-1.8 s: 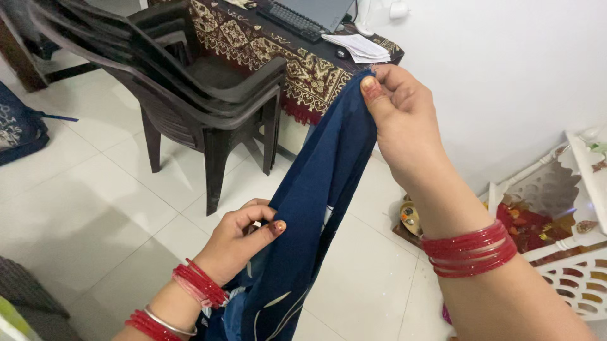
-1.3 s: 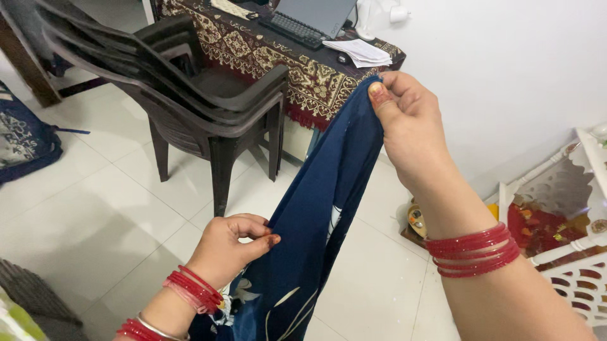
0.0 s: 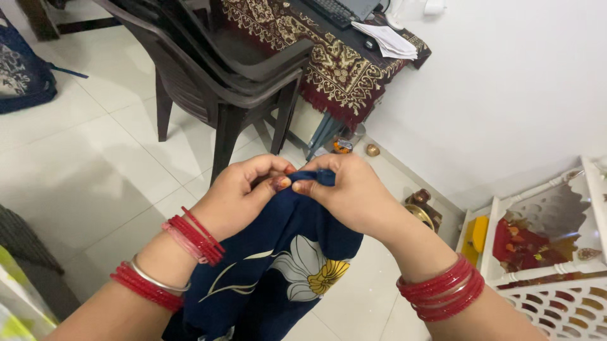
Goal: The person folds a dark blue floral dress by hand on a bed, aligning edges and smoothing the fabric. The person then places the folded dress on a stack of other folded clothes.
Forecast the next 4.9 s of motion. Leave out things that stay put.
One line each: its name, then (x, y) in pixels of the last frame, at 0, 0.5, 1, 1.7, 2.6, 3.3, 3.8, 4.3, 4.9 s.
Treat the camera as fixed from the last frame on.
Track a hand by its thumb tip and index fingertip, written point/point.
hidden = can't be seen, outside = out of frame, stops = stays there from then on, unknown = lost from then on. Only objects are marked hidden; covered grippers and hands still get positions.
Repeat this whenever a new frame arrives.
dark blue floral dress: (275, 256) (270, 245) (276, 250) (294, 241) (294, 235) (265, 243) (278, 242) (284, 242) (284, 209)
left hand: (281, 183)/(293, 175) (243, 196)/(250, 188) (257, 206)/(283, 198) (255, 246)/(248, 255) (250, 193)/(259, 174) (250, 191)/(253, 178) (249, 221)/(255, 213) (264, 224)/(264, 211) (108, 155)/(107, 141)
right hand: (295, 189)/(299, 178) (315, 155)/(315, 153) (322, 161)/(323, 157) (354, 157)/(350, 152) (333, 161)/(343, 120) (276, 192)/(282, 191) (278, 180)/(285, 178) (288, 173)/(293, 171) (383, 121)/(382, 125)

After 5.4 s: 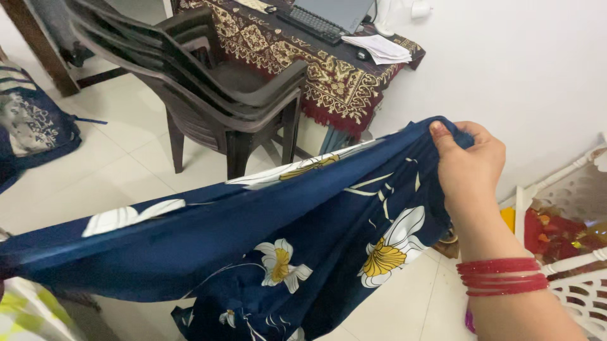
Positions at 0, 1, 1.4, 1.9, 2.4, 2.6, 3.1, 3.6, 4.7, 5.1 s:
dark blue floral dress: (285, 227) (279, 244) (275, 244) (262, 241) (162, 215) (130, 235) (147, 237) (150, 247) (142, 245) (146, 244)
left hand: (33, 244)/(35, 236) (3, 225)/(30, 221) (11, 202)/(19, 198) outside outside outside (69, 206)/(62, 204) (107, 206)/(104, 192) (94, 192)/(93, 184) (98, 191)/(96, 188)
right hand: (435, 125)/(441, 134) (445, 173)/(455, 180) (448, 182)/(459, 189) (431, 169)/(444, 173) (193, 79)/(202, 57) (159, 97)/(188, 76) (129, 158)/(138, 155) (108, 180)/(109, 182) (116, 177)/(114, 179) (111, 174)/(110, 183)

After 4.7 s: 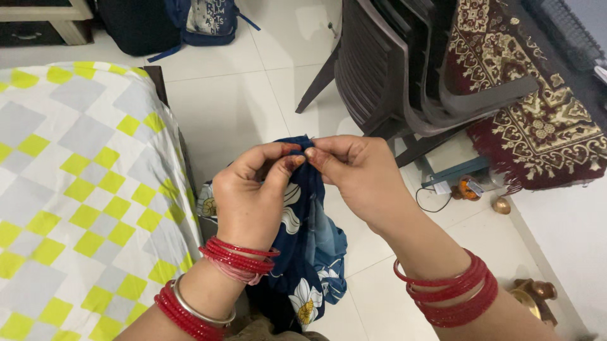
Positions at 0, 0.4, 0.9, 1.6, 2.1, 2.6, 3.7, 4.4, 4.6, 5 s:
dark blue floral dress: (302, 237) (305, 238) (306, 240) (308, 225) (310, 228) (309, 223) (384, 210) (426, 223) (417, 249) (373, 299)
left hand: (291, 158)/(294, 149) (293, 156)/(292, 151) (304, 163)/(301, 160) (302, 175)/(285, 152) (297, 171)/(278, 153) (263, 187)/(255, 169) (230, 117)/(223, 124) (235, 127)/(234, 118) (301, 149)/(292, 137) (511, 276)/(499, 251)
right hand: (315, 152)/(306, 147) (315, 150)/(303, 151) (312, 169)/(308, 163) (351, 161)/(344, 150) (361, 162)/(356, 150) (385, 163)/(378, 148) outside outside outside (559, 234)/(548, 221)

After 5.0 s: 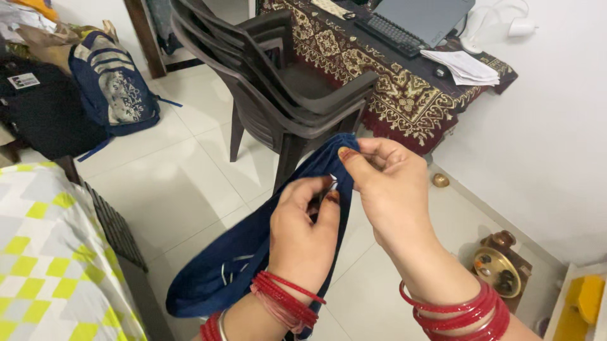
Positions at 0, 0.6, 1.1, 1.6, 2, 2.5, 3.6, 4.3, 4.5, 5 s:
dark blue floral dress: (249, 251) (300, 268) (272, 256) (268, 212) (274, 220) (260, 247) (337, 255) (308, 255) (304, 257) (302, 268)
left hand: (334, 192)/(328, 181) (292, 194)/(280, 178) (254, 187)/(266, 187) (157, 127)/(158, 126) (176, 127)/(178, 127) (143, 112)/(148, 111) (357, 164)/(358, 143) (318, 173)/(320, 164) (307, 180)/(311, 170) (300, 186)/(299, 179)
right hand: (347, 151)/(342, 147) (296, 181)/(289, 182) (266, 185)/(262, 180) (472, 159)/(472, 161) (478, 216)/(480, 219) (544, 227)/(545, 226) (366, 158)/(363, 148) (334, 165)/(321, 166) (328, 168)/(319, 172) (318, 190)/(308, 178)

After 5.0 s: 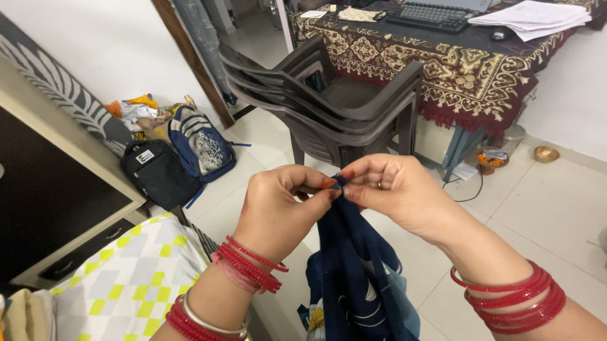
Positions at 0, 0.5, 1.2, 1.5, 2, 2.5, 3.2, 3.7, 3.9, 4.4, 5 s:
dark blue floral dress: (353, 275) (358, 272) (374, 263) (364, 252) (342, 230) (318, 225) (298, 224) (303, 234) (307, 236) (307, 218) (304, 216)
left hand: (331, 195)/(330, 187) (324, 182)/(321, 177) (315, 158)/(314, 154) (268, 128)/(264, 121) (216, 53)/(218, 46) (210, 42)/(213, 41) (78, 81)/(76, 62) (106, 63)/(105, 43) (120, 51)/(122, 33) (140, 25)/(138, 12) (137, 27)/(135, 12)
right hand: (353, 193)/(342, 183) (355, 225)/(348, 214) (399, 210)/(400, 203) (421, 192)/(420, 186) (382, 211)/(391, 209) (350, 265)/(359, 258) (442, 193)/(447, 187) (407, 252)/(407, 244) (408, 229)/(409, 224) (353, 283)/(349, 263) (362, 259)/(360, 256)

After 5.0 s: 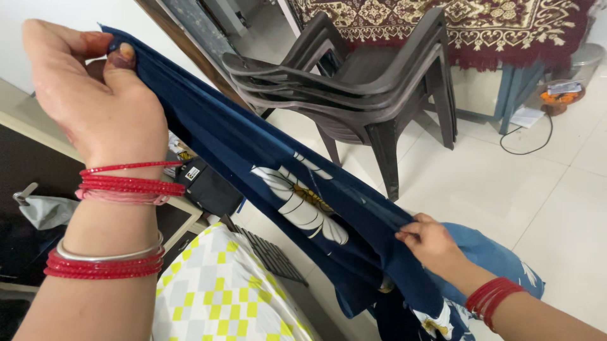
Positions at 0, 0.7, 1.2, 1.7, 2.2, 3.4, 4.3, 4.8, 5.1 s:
dark blue floral dress: (322, 208) (321, 221) (320, 218) (333, 229) (347, 238) (341, 196) (365, 227) (451, 241) (454, 243)
left hand: (112, 70)/(101, 58) (125, 69)/(117, 54) (124, 90)/(118, 80) (148, 132)/(144, 127) (160, 146)/(160, 142) (139, 164)/(137, 164) (215, 185)/(215, 175) (412, 162)/(394, 158) (426, 170)/(414, 164)
right hand: (402, 237)/(400, 235) (389, 280)/(369, 258) (408, 287)/(409, 267) (453, 274)/(464, 271) (483, 262)/(494, 265) (503, 50)/(511, 36) (410, 138)/(410, 137) (432, 146)/(426, 152) (450, 142)/(443, 142)

